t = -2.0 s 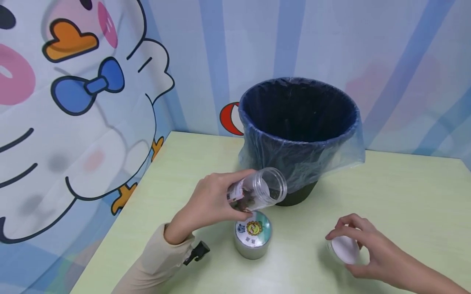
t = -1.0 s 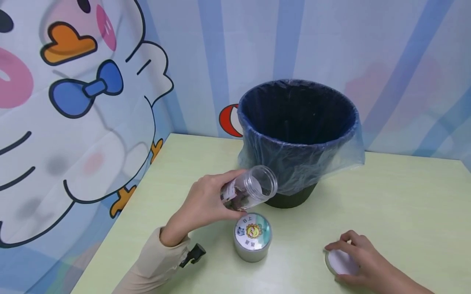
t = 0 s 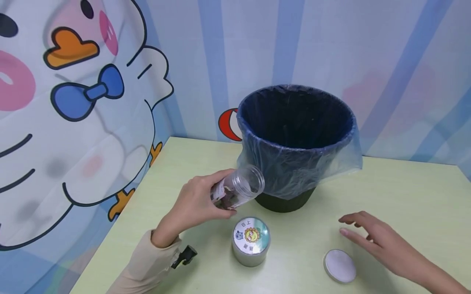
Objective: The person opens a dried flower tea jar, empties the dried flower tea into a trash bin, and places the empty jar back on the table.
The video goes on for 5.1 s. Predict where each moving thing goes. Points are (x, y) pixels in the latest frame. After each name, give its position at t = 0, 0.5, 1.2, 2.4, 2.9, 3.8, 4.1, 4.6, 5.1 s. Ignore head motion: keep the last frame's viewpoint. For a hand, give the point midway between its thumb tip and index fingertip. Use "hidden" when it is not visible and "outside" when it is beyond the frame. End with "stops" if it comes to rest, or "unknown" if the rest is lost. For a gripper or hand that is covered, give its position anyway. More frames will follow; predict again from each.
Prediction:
clear plastic tea jar: (237, 188) (229, 187) (223, 183) (215, 166) (211, 147) (219, 118) (224, 111) (232, 105) (234, 98)
left hand: (235, 189) (228, 188) (223, 185) (219, 168) (215, 152) (217, 127) (223, 121) (229, 113) (230, 104)
right hand: (331, 219) (345, 186) (356, 137) (336, 105) stops

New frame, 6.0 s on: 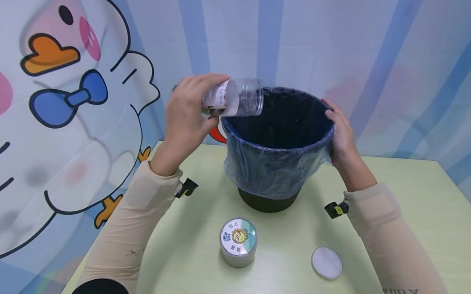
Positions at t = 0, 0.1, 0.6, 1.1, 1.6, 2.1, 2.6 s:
clear plastic tea jar: (223, 97) (224, 97) (228, 96) (233, 96) (236, 96) (239, 97) (241, 97)
left hand: (223, 99) (224, 99) (233, 95) (238, 96) (242, 95) (244, 93) (249, 95)

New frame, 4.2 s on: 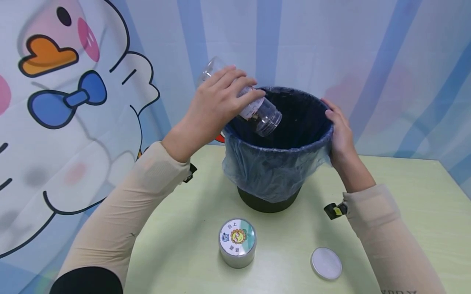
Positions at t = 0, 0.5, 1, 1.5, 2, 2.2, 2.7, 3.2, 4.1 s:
clear plastic tea jar: (241, 97) (241, 97) (242, 99) (243, 99) (243, 96) (246, 97) (241, 94) (240, 94) (224, 94)
left hand: (249, 100) (250, 99) (252, 103) (252, 103) (255, 100) (259, 100) (255, 98) (253, 97) (229, 91)

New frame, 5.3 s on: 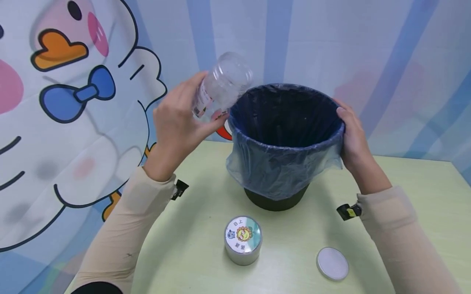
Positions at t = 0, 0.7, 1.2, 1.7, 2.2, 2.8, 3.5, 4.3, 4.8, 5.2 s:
clear plastic tea jar: (222, 87) (223, 94) (226, 103) (231, 121) (270, 160) (301, 196) (321, 233) (316, 248) (313, 252) (311, 255)
left hand: (218, 99) (222, 108) (226, 116) (232, 133) (265, 167) (295, 202) (313, 232) (311, 244) (309, 249) (307, 250)
right hand: (326, 106) (328, 114) (336, 123) (340, 129) (343, 135) (342, 140) (340, 145) (338, 150) stops

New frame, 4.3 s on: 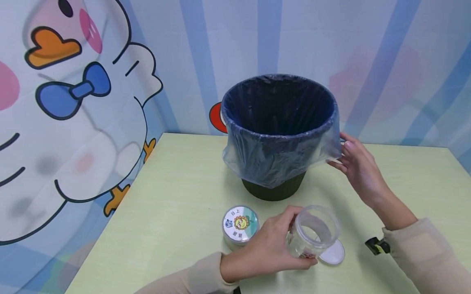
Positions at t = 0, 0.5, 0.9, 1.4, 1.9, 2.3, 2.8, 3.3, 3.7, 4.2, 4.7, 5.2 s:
left hand: (306, 230) (305, 235) (303, 237) (303, 237) (303, 234) (301, 233) (294, 230) (285, 236) (277, 246) (254, 261) (232, 258) (220, 239)
right hand: (332, 138) (331, 141) (330, 141) (327, 142) (331, 144) (336, 151) (337, 167) (339, 195) (342, 216) (341, 245) (328, 286) (297, 292)

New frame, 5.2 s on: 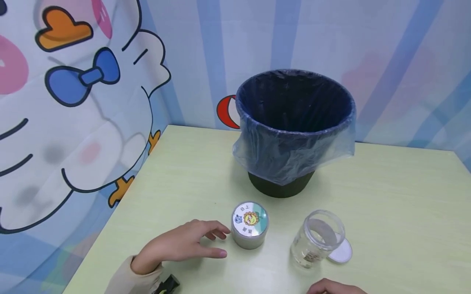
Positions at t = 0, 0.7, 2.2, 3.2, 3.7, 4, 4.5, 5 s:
silver tin with cartoon sun label: (249, 225) (249, 225) (250, 224) (246, 226) (247, 225) (249, 227) (254, 227) (268, 223)
left hand: (228, 234) (236, 216) (249, 220) (247, 221) (248, 221) (250, 222) (253, 223) (264, 219)
right hand: (305, 289) (265, 282) (256, 260) (255, 252) (258, 252) (262, 243) (259, 233) (265, 224)

